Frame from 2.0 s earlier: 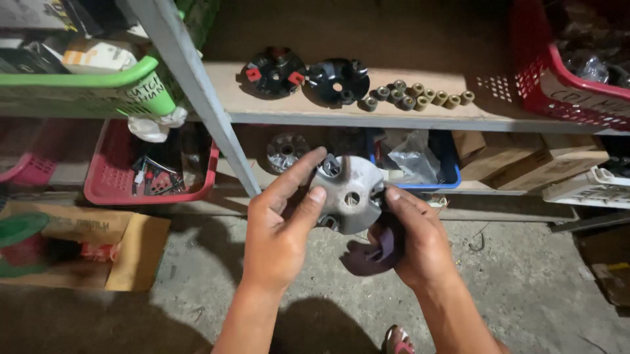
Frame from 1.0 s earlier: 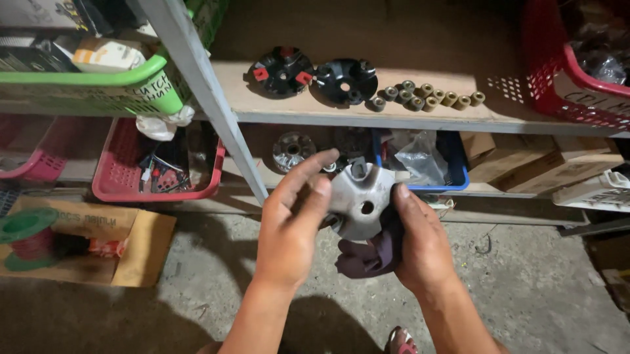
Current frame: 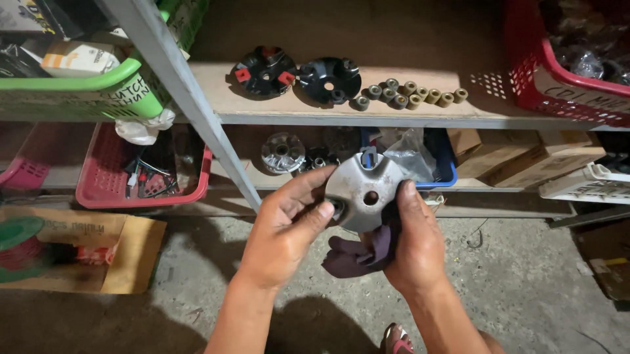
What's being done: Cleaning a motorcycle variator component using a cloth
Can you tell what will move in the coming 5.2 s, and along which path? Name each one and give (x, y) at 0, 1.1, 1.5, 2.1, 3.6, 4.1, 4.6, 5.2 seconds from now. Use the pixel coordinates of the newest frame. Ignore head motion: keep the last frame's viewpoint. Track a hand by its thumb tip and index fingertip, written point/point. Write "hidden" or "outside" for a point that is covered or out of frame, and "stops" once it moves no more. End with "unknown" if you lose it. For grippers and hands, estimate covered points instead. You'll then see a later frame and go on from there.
silver variator ramp plate: (367, 194) (355, 154) (357, 154) (357, 153) (363, 175) (353, 165) (349, 166) (356, 159)
purple cloth: (362, 252) (348, 217) (349, 228) (351, 218) (372, 214) (366, 235) (369, 205) (356, 226)
left hand: (332, 213)/(340, 172) (347, 142)/(348, 135) (347, 140)/(348, 136) (346, 140)/(348, 136) (366, 190)/(357, 144) (342, 170)/(321, 139) (350, 146)/(349, 151) (337, 130)/(350, 145)
right hand: (412, 188)/(378, 189) (371, 144)/(359, 157) (373, 144)/(360, 158) (374, 142)/(361, 158) (380, 171)/(371, 171) (381, 173)/(376, 181) (375, 148)/(368, 158) (381, 139)/(370, 156)

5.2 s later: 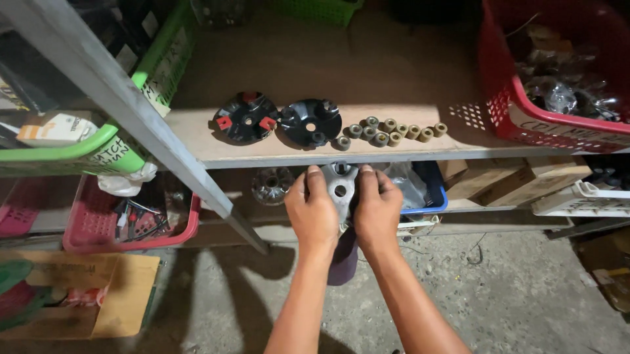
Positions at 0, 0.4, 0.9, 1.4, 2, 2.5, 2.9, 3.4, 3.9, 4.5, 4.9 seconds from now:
silver variator ramp plate: (341, 190) (338, 188) (339, 187) (337, 183) (337, 185) (345, 215) (345, 245) (313, 244) (320, 248) (312, 214) (325, 137)
purple cloth: (344, 258) (353, 258) (414, 237) (353, 225) (409, 253) (383, 267) (362, 290) (390, 270) (347, 286) (346, 285) (320, 275)
left hand: (319, 163)/(334, 176) (319, 168)/(329, 172) (317, 170)/(328, 172) (313, 164)/(325, 167) (315, 164)/(326, 168) (320, 200)/(334, 204) (316, 227)/(332, 223) (282, 219)/(319, 189) (279, 224)/(336, 198) (272, 205)/(311, 220) (263, 165)/(261, 154)
right hand: (364, 169)/(354, 186) (363, 162)/(357, 182) (365, 161)/(358, 178) (363, 159)/(355, 172) (362, 160)/(354, 175) (383, 191)/(376, 214) (373, 240)/(365, 237) (430, 240)/(412, 204) (351, 258)/(362, 245) (349, 238)/(342, 252) (337, 160)/(340, 189)

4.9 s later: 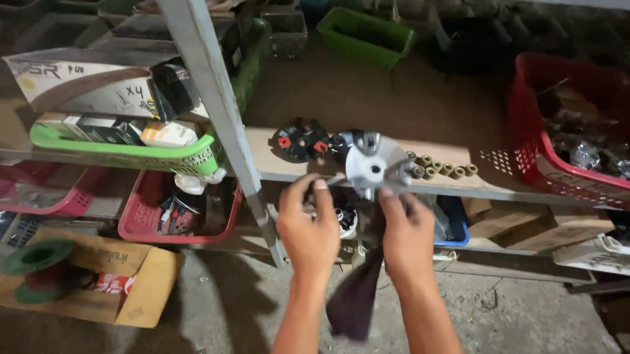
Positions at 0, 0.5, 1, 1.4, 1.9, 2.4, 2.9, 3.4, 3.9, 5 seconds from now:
silver variator ramp plate: (377, 167) (358, 146) (358, 147) (356, 145) (359, 148) (364, 148) stops
purple cloth: (357, 290) (356, 241) (405, 244) (379, 232) (391, 240) (381, 236) (354, 269) (327, 256) (337, 260) (381, 277)
black ramp plate with red sliders: (301, 142) (301, 142) (301, 142) (301, 142) (301, 142) (301, 142) (307, 144) (300, 151) (299, 148) (345, 249)
left hand: (319, 185)/(318, 175) (318, 194)/(322, 186) (351, 193)/(343, 168) (361, 198)/(351, 169) (361, 192)/(344, 165) (363, 193)/(353, 165) (306, 162)/(293, 144) (316, 170)/(294, 158) (313, 163)/(290, 154) (351, 253)/(346, 211)
right hand: (382, 188)/(381, 214) (366, 160)/(369, 182) (374, 170)/(380, 156) (366, 170)/(371, 157) (376, 177)/(378, 158) (368, 174)/(374, 159) (344, 196)/(340, 180) (333, 201)/(327, 191) (333, 239)/(339, 201) (374, 268)/(368, 253)

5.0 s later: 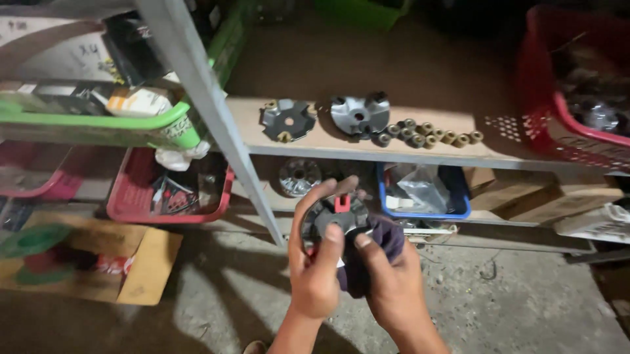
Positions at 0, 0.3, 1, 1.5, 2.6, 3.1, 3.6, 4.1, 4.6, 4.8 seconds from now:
purple cloth: (374, 252) (355, 277) (349, 277) (354, 268) (350, 283) (339, 286) (345, 270) (336, 282) (351, 269) (357, 273)
black ramp plate with red sliders: (335, 224) (328, 232) (316, 236) (296, 229) (315, 223) (306, 227) (296, 226) (294, 230) (310, 234) (313, 237)
left hand: (338, 227)/(332, 183) (292, 218)/(324, 197) (283, 216)/(311, 200) (262, 207)/(290, 186) (304, 219)/(304, 199) (295, 225)/(292, 168) (265, 207)/(284, 179) (259, 207)/(280, 185) (282, 213)/(299, 187) (285, 217)/(313, 180)
right hand: (366, 242)/(360, 227) (348, 250)/(346, 271) (344, 259)/(341, 277) (323, 266)/(333, 224) (345, 260)/(333, 247) (338, 264)/(325, 255) (334, 263)/(324, 248) (323, 268)/(326, 248) (328, 272)/(334, 255) (337, 277)/(337, 252)

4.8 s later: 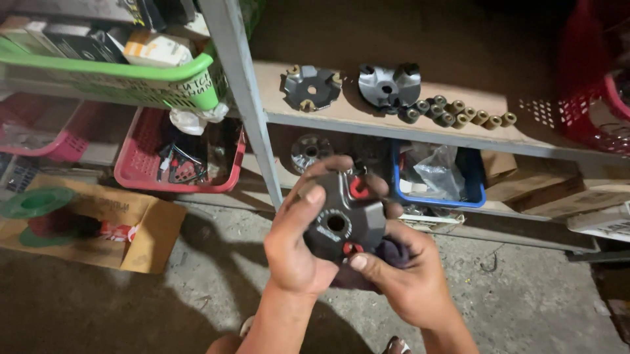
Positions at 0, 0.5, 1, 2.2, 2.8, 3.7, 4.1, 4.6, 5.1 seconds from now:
purple cloth: (379, 261) (417, 256) (415, 266) (380, 260) (364, 277) (368, 258) (383, 289) (379, 266) (386, 282)
black ramp plate with red sliders: (341, 220) (365, 232) (374, 238) (363, 216) (344, 217) (336, 211) (340, 213) (347, 215) (356, 244)
left hand: (319, 196)/(349, 159) (351, 206)/(381, 186) (351, 201)/(372, 184) (372, 218)/(380, 177) (340, 210)/(358, 174) (302, 192)/(342, 165) (310, 189)/(355, 171) (335, 198)/(361, 161) (332, 184)/(346, 200)
right hand: (357, 263)/(359, 238) (427, 238)/(415, 224) (405, 240)/(398, 238) (385, 243)/(373, 222) (384, 255)/(362, 233) (373, 259)/(371, 241) (370, 250)/(363, 235) (387, 241)/(377, 219) (382, 251)/(373, 237)

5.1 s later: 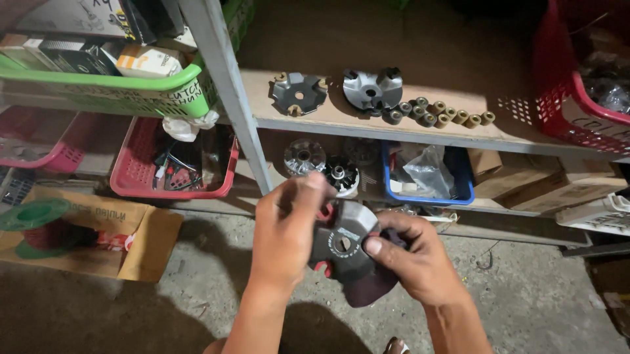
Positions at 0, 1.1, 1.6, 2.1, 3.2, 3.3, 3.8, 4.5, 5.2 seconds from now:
purple cloth: (374, 277) (337, 287) (351, 271) (339, 274) (354, 281) (354, 285) (362, 290) (373, 259) (376, 192)
black ramp plate with red sliders: (344, 241) (335, 233) (302, 224) (304, 223) (325, 224) (330, 223) (346, 214) (375, 165) (371, 87)
left hand: (317, 182)/(333, 199) (317, 210)/(343, 192) (276, 203)/(307, 175) (274, 198)/(307, 177) (302, 205)/(328, 177) (307, 206)/(333, 174) (339, 205)/(343, 160) (322, 195)/(317, 175) (304, 198)/(305, 179)
right hand: (369, 247)/(361, 235) (360, 253)/(343, 231) (391, 241)/(353, 225) (343, 246)/(344, 217) (364, 247)/(348, 233) (369, 239)/(339, 228) (389, 228)/(364, 234) (388, 204)/(392, 193) (381, 117)/(377, 96)

